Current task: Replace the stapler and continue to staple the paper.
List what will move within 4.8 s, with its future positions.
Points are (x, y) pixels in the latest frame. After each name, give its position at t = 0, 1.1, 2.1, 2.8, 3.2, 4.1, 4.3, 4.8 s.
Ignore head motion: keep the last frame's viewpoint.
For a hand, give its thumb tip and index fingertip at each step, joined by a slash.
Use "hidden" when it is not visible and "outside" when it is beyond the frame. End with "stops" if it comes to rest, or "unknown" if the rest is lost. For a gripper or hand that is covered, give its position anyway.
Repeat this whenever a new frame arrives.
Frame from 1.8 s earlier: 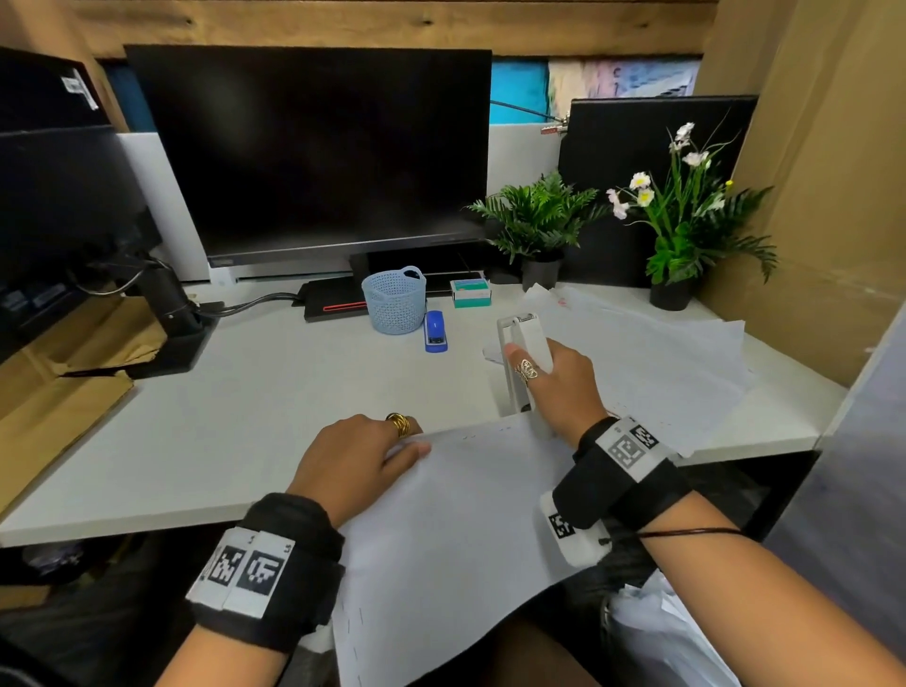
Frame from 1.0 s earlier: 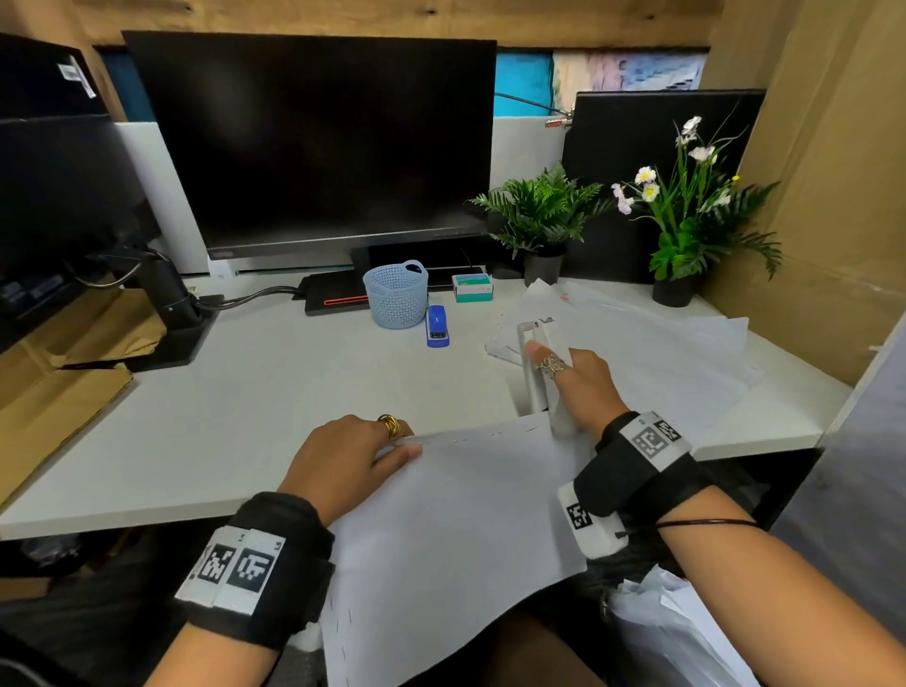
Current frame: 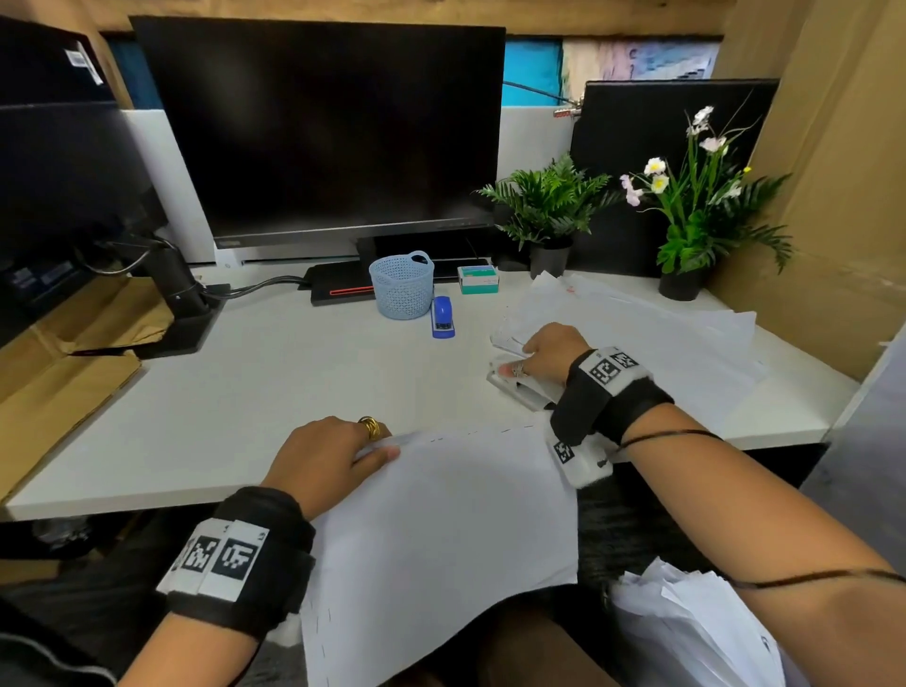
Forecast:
grey stapler: (521, 385) (541, 385) (541, 385) (541, 385) (541, 385) (541, 385) (541, 385) (527, 389)
white paper sheets with staple marks: (439, 535) (497, 511) (787, 579) (695, 606) (688, 607) hidden hidden hidden
plain white paper sheets: (665, 347) (665, 347) (665, 347) (665, 347) (665, 347) (645, 321) (600, 313) (395, 368)
left hand: (397, 442)/(386, 437) (493, 464)/(494, 467) (688, 469)/(669, 439) (679, 473)/(669, 431) (671, 476)/(662, 438) (651, 346)/(641, 355) (598, 338)/(604, 326) (352, 379)/(335, 342)
right hand: (496, 364)/(526, 348) (588, 464)/(567, 469) outside/(868, 564) (719, 613)/(720, 621) (699, 604)/(713, 591) (698, 389)/(689, 373) (639, 410)/(634, 377) (497, 408)/(505, 378)

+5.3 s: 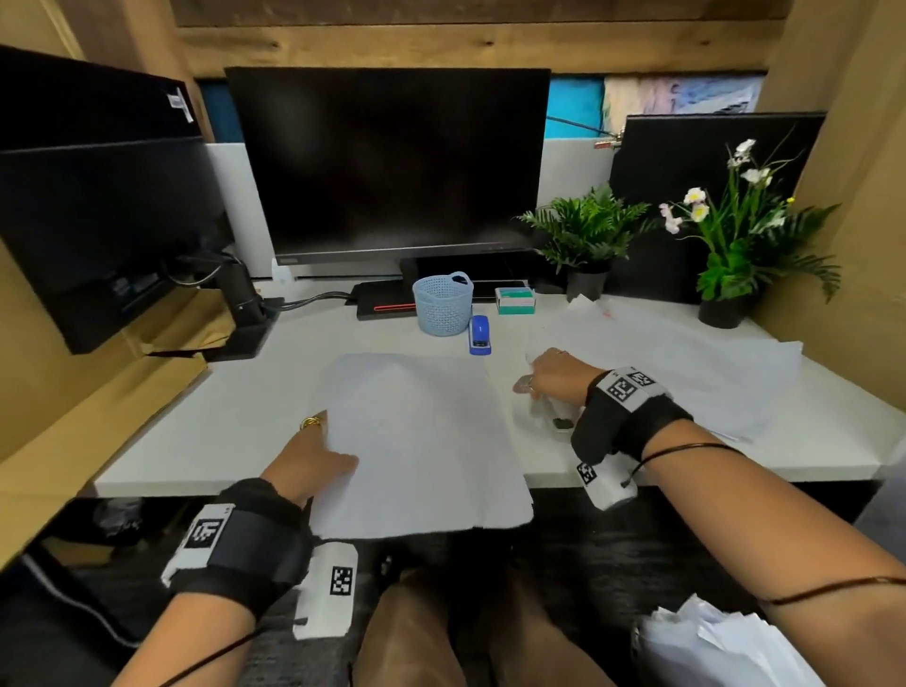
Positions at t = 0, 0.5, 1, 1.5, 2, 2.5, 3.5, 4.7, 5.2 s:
grey stapler: (549, 408) (580, 407) (615, 332) (616, 339) (638, 358) (630, 373) (620, 392) hidden (595, 407)
plain white paper sheets: (418, 443) (495, 465) (520, 486) (539, 516) (555, 495) (559, 513) (560, 532) (544, 484) (559, 467)
left hand: (355, 459)/(353, 428) (445, 491)/(422, 453) (437, 432)/(437, 432) (499, 440)/(506, 417) (529, 435)/(538, 414) (596, 446)/(575, 406) (584, 459)/(551, 482) (513, 402)/(510, 392) (539, 450)/(526, 428)
right hand: (514, 392)/(534, 394) (572, 405)/(589, 391) (597, 330)/(620, 317) (595, 329)/(621, 311) (621, 325)/(623, 322) (609, 332)/(603, 349) (618, 346)/(600, 354) (543, 433)/(540, 397) (588, 424)/(565, 437)

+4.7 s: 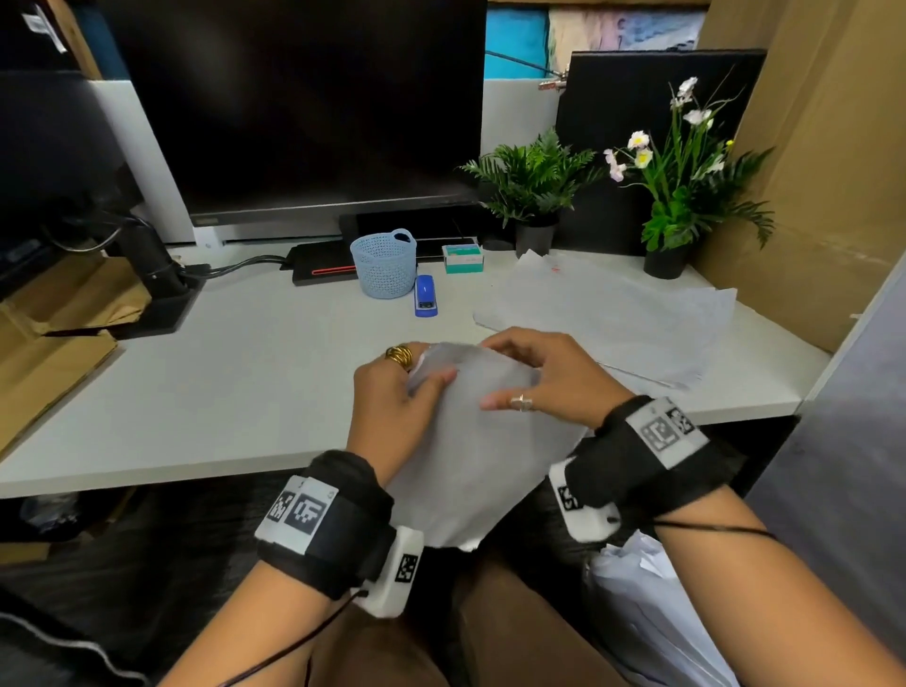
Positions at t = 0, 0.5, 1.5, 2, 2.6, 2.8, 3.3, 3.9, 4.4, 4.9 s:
plain white paper sheets: (478, 446) (489, 428) (716, 503) (675, 570) (671, 564) (665, 578) (688, 584) hidden hidden hidden
creased white paper sheets: (616, 319) (616, 319) (616, 319) (616, 319) (616, 319) (616, 319) (616, 319) (604, 310) (601, 307) (614, 282)
left hand: (450, 363)/(447, 354) (474, 412)/(458, 390) (632, 438)/(614, 410) (648, 439)/(625, 405) (641, 424)/(629, 403) (637, 425)/(629, 402) (633, 419)/(632, 400) (629, 414)/(633, 398) stops
right hand: (482, 394)/(479, 357) (525, 382)/(503, 396) (802, 501)/(752, 480) (738, 578)/(714, 565) (655, 558)/(663, 568) (681, 609)/(685, 612) (700, 397)/(706, 429) (677, 350)/(698, 360) (686, 348)/(691, 349) (695, 294)/(692, 261)

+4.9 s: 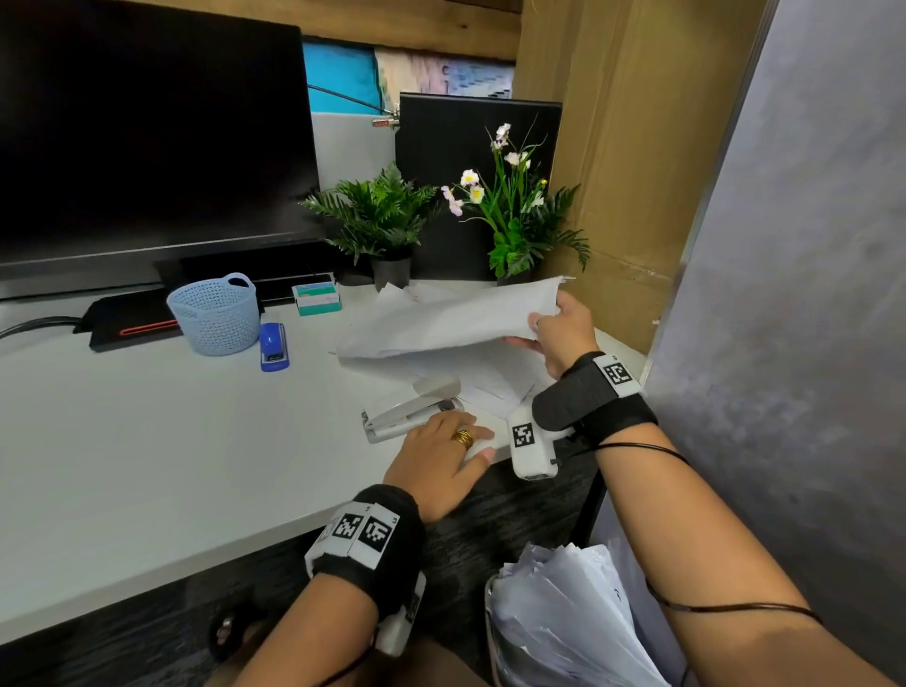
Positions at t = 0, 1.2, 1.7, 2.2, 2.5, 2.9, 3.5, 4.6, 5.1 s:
grey stapler: (413, 407) (382, 423) (415, 376) (402, 399) (392, 409) (404, 402) (392, 393) (367, 413) (382, 413)
creased white paper sheets: (460, 319) (205, 527) (217, 486) (256, 466) (285, 506) (303, 556) (308, 568) (315, 614) (307, 621)
left hand: (489, 446)/(494, 427) (54, 554)/(40, 547) (83, 519)/(70, 464) (152, 505)/(138, 455) (193, 441)/(54, 358) (276, 421)/(264, 431) (319, 443)/(311, 455) (342, 468)/(294, 504) (344, 472)/(293, 505)
right hand: (533, 322)/(526, 291) (388, 422)/(386, 393) (409, 334)/(413, 342) (352, 382)/(365, 361) (356, 415)/(371, 372) (378, 370)/(383, 360) (421, 313)/(404, 330) (389, 324)/(370, 348) (404, 326)/(385, 351)

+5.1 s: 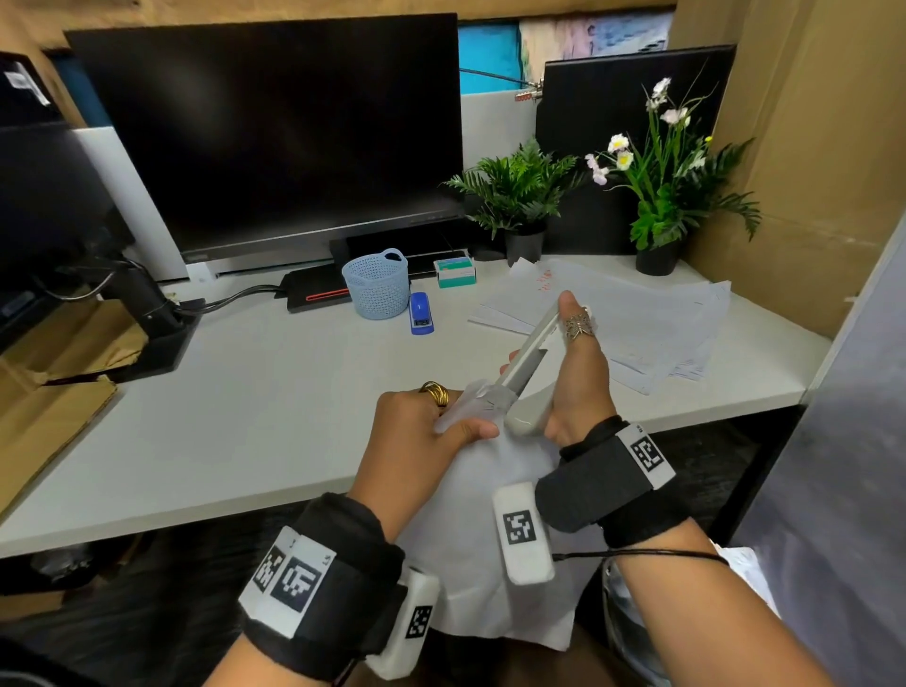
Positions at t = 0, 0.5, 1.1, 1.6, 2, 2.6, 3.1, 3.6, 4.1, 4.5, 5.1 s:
creased white paper sheets: (474, 531) (474, 536) (460, 522) (458, 511) (465, 456) (478, 445) (532, 448) (679, 500) (730, 503) (716, 540) (723, 571)
left hand: (502, 416)/(456, 440) (519, 437)/(458, 451) (456, 428)/(400, 447) (443, 416)/(395, 444) (427, 413)/(441, 407) (443, 418)/(447, 409) (501, 433)/(482, 397) (657, 458)/(661, 451) (682, 421)/(673, 410) (680, 437)/(675, 409) (681, 456)/(675, 409)
right hand: (557, 290)/(535, 314) (553, 302)/(524, 331) (501, 352)/(530, 343) (454, 392)/(462, 369) (484, 410)/(477, 401) (517, 398)/(499, 403) (569, 406)/(566, 388) (721, 469)/(697, 467) (850, 547)/(817, 542) (792, 579)/(783, 559) (823, 588)/(794, 554)

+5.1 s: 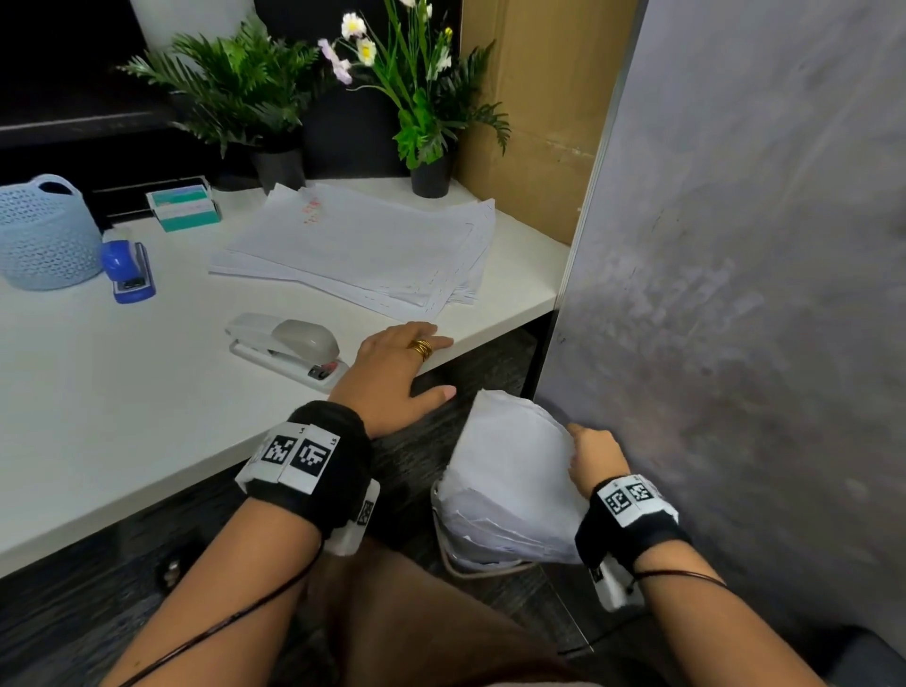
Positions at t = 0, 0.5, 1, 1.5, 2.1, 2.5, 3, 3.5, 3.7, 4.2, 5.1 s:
grey stapler: (287, 350) (287, 350) (287, 350) (287, 350) (287, 350) (287, 350) (287, 350) (287, 350) (287, 350) (287, 350) (255, 339)
creased white paper sheets: (510, 475) (479, 486) (480, 493) (484, 486) (499, 495) (499, 495) (499, 495) (499, 495) (499, 495) hidden hidden
white paper sheets with red writing: (368, 244) (368, 244) (368, 244) (368, 244) (368, 244) (368, 244) (368, 244) (367, 240) (364, 257) (381, 262) (30, 456)
left hand: (457, 388)/(453, 338) (451, 389)/(453, 336) (450, 391)/(452, 337) (450, 391)/(452, 336) (432, 351)/(430, 326) (426, 344)/(417, 327) (404, 334)/(404, 312) (408, 337)/(404, 310) (417, 334)/(407, 314) (377, 234)/(337, 218) outside
right hand: (579, 457)/(560, 436) (526, 464)/(501, 452) (497, 483)/(485, 476) (524, 476)/(504, 471) (489, 343)/(493, 360) (424, 309)/(418, 275) (419, 305)/(417, 288) (426, 290)/(417, 297) (457, 255)/(441, 249) (431, 309)/(435, 287) (264, 344)/(289, 328)

